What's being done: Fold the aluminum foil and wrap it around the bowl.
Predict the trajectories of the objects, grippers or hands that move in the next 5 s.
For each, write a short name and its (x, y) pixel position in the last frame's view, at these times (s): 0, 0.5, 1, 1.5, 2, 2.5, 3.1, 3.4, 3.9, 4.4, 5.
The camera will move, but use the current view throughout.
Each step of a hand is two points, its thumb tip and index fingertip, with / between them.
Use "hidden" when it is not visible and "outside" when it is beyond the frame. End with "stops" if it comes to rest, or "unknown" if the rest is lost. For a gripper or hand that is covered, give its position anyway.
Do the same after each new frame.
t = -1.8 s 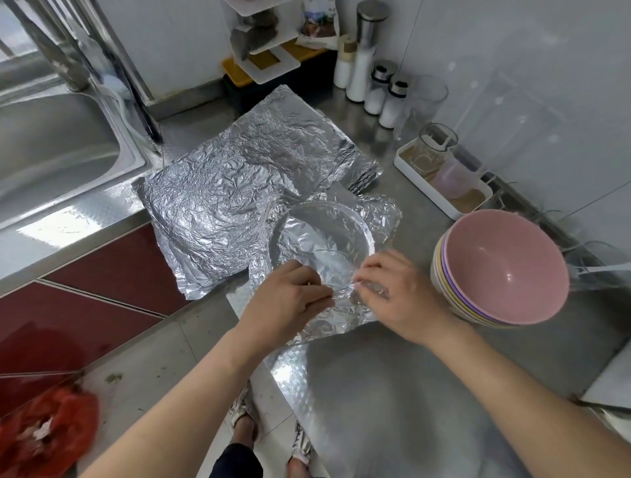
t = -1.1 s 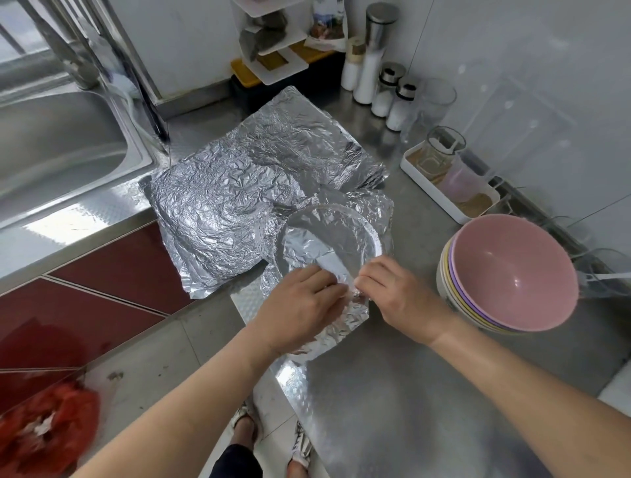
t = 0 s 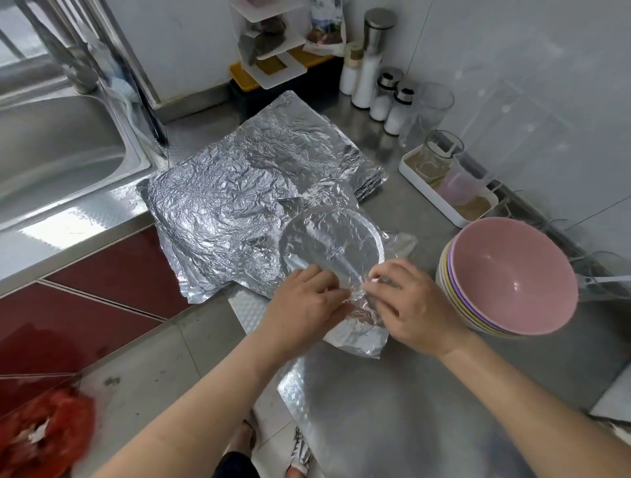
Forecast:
foil-covered bowl: (331, 256) (330, 256) (328, 256) (329, 256) (330, 256) (348, 270) (341, 282) (343, 284) (340, 288) (338, 277) (331, 269)
left hand: (353, 301)/(343, 295) (360, 296)/(352, 290) (344, 307)/(338, 268) (355, 297)/(346, 300) (344, 270)/(346, 257) (297, 258)/(299, 243) (312, 247)/(311, 233) (341, 228)/(340, 235) (335, 230)/(331, 237) (341, 230)/(337, 214) (316, 263)/(306, 245)
right hand: (377, 293)/(367, 285) (375, 288)/(363, 288) (362, 283)/(376, 265) (366, 276)/(378, 281) (382, 263)/(390, 259) (404, 259)/(401, 255) (383, 242)/(380, 246) (377, 238)/(376, 240) (366, 233)/(367, 238) (380, 239)/(379, 249) (381, 259)/(374, 271)

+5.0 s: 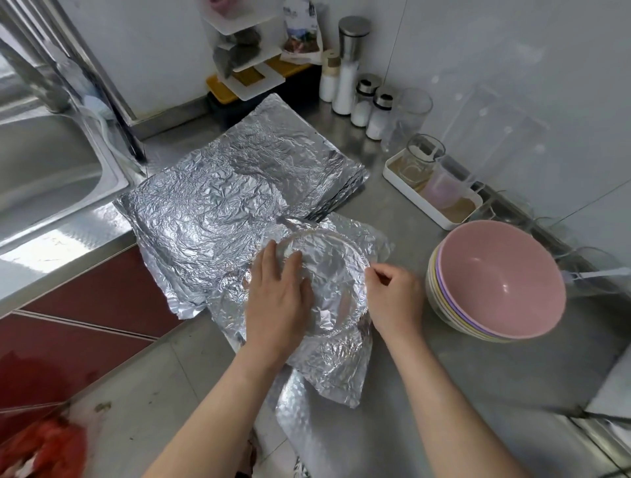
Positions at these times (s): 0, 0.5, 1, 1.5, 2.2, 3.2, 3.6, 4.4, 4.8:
foil-covered bowl: (319, 283) (309, 285) (308, 284) (306, 283) (309, 287) (319, 279) (309, 277) (317, 274) (304, 281)
left hand: (304, 277)/(293, 259) (371, 296)/(361, 249) (371, 296)/(362, 255) (368, 292)/(358, 253) (293, 268)/(282, 243) (372, 318)/(358, 285) (363, 297)/(353, 256) (295, 271)/(289, 244) (359, 306)/(349, 256)
right hand: (370, 269)/(363, 281) (365, 267)/(348, 242) (366, 281)/(352, 252) (358, 274)/(353, 260) (353, 262)/(353, 252) (375, 306)/(366, 260) (372, 287)/(364, 249) (357, 299)/(356, 253) (359, 278)/(357, 262)

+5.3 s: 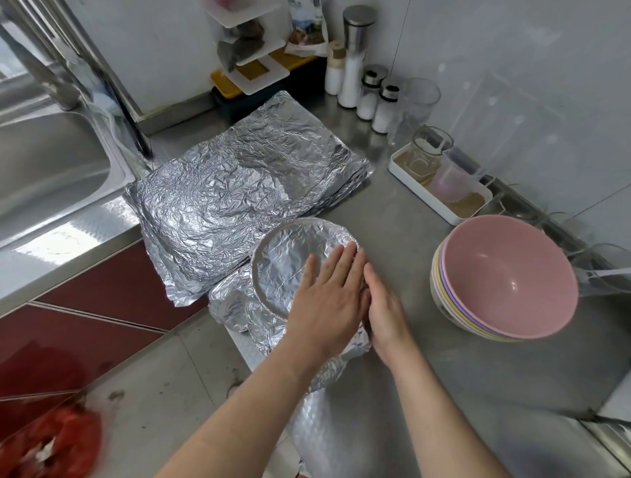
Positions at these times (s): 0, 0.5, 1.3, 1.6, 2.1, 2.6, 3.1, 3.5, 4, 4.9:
foil-covered bowl: (304, 270) (313, 275) (313, 294) (308, 288) (307, 288) (310, 288) (307, 292) (305, 291) (310, 289) (318, 300)
left hand: (368, 286)/(360, 247) (301, 258)/(283, 231) (289, 229)/(295, 234) (268, 236)/(266, 254) (269, 236)/(275, 245) (318, 227)/(327, 220) (320, 229)/(334, 234) (311, 228)/(323, 228) (304, 226)/(312, 222) (305, 234)/(309, 238)
right hand: (355, 266)/(346, 256) (360, 261)/(361, 250) (322, 236)/(316, 231) (330, 239)/(327, 227) (324, 233)/(322, 224) (371, 271)/(351, 239) (342, 270)/(328, 236) (348, 255)/(336, 246) (347, 259)/(340, 245) (345, 243)/(342, 245)

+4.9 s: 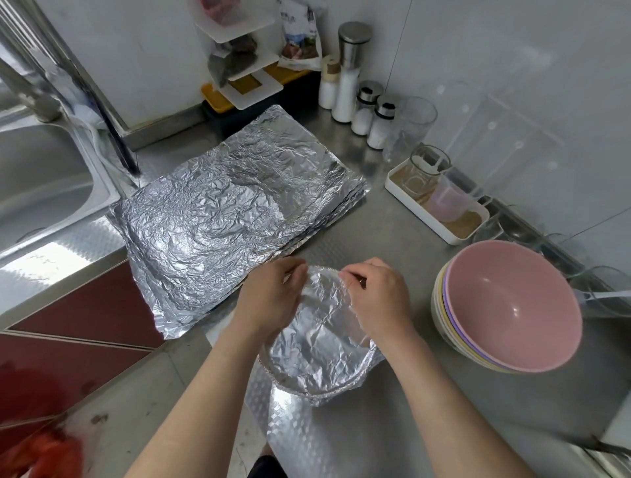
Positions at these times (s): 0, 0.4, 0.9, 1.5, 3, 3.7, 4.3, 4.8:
foil-covered bowl: (317, 330) (316, 332) (314, 335) (314, 347) (316, 317) (319, 316) (320, 300) (323, 296)
left hand: (303, 260)/(307, 263) (300, 260)/(306, 265) (311, 255)/(314, 247) (319, 273)/(319, 278) (284, 254)/(275, 290) (299, 252)/(288, 235) (280, 245)/(282, 274) (276, 251)/(297, 249)
right hand: (345, 269)/(341, 271) (342, 268)/(338, 272) (351, 257)/(343, 245) (362, 310)/(340, 293) (344, 255)/(345, 280) (348, 260)/(336, 256) (381, 258)/(366, 250) (368, 262)/(352, 258)

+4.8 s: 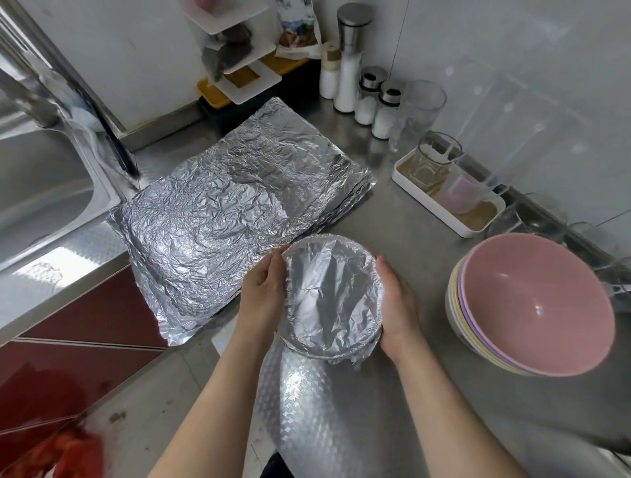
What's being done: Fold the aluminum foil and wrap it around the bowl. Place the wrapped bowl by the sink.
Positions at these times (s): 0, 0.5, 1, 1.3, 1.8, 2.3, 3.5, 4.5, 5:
foil-covered bowl: (329, 298) (330, 291) (322, 280) (321, 280) (260, 211) (171, 112) (154, 127) (145, 125) (145, 125)
single aluminum foil sheet: (237, 209) (237, 209) (237, 209) (237, 209) (237, 209) (250, 241) (255, 220) stops
stack of aluminum foil sheets: (240, 215) (240, 215) (240, 215) (240, 215) (240, 215) (241, 240) (270, 234) stops
left hand: (279, 253)/(300, 249) (271, 254)/(287, 251) (260, 279)/(263, 270) (263, 269)/(269, 252) (189, 211)/(211, 198) (201, 190)/(174, 165) (123, 156)/(123, 165) (132, 141)/(120, 116) (267, 282)/(269, 259)
right hand: (376, 260)/(359, 256) (415, 258)/(386, 248) (383, 266)/(369, 248) (384, 264)/(356, 256) (329, 193)/(313, 195) (229, 116)/(210, 130) (201, 144)/(198, 150) (227, 133)/(238, 125) (349, 233)/(344, 217)

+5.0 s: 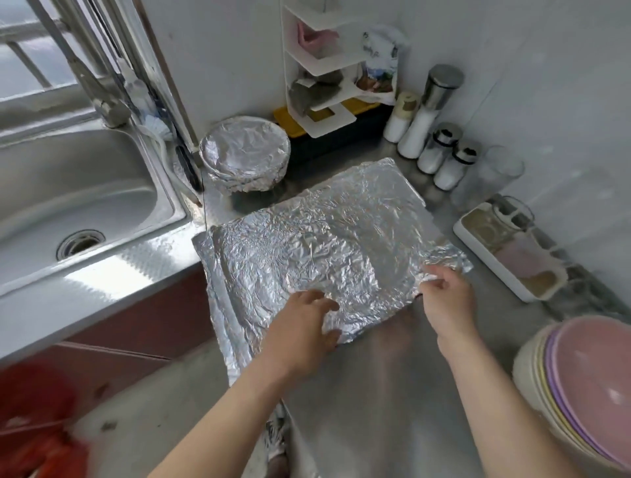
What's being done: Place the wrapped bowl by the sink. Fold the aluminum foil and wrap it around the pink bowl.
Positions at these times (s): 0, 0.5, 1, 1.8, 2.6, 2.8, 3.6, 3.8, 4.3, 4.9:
single aluminum foil sheet: (320, 256) (322, 260) (322, 262) (439, 140) (379, 254) (385, 183) (343, 214) (338, 247) (338, 239) (338, 241)
left hand: (338, 325)/(339, 300) (318, 339)/(319, 348) (323, 346)/(319, 345) (386, 255)/(386, 275) (270, 211)/(242, 191) (235, 114)/(217, 75) (247, 285)/(263, 263) (242, 307)/(271, 281) (263, 303)/(262, 295) (269, 295)/(248, 320)
right hand: (423, 287)/(417, 269) (417, 310)/(416, 292) (444, 270)/(449, 293) (593, 168)/(573, 170) (523, 174)/(517, 161) outside (424, 284)/(420, 272) (425, 308)/(403, 283) (403, 302)/(410, 288) (405, 284)/(423, 294)

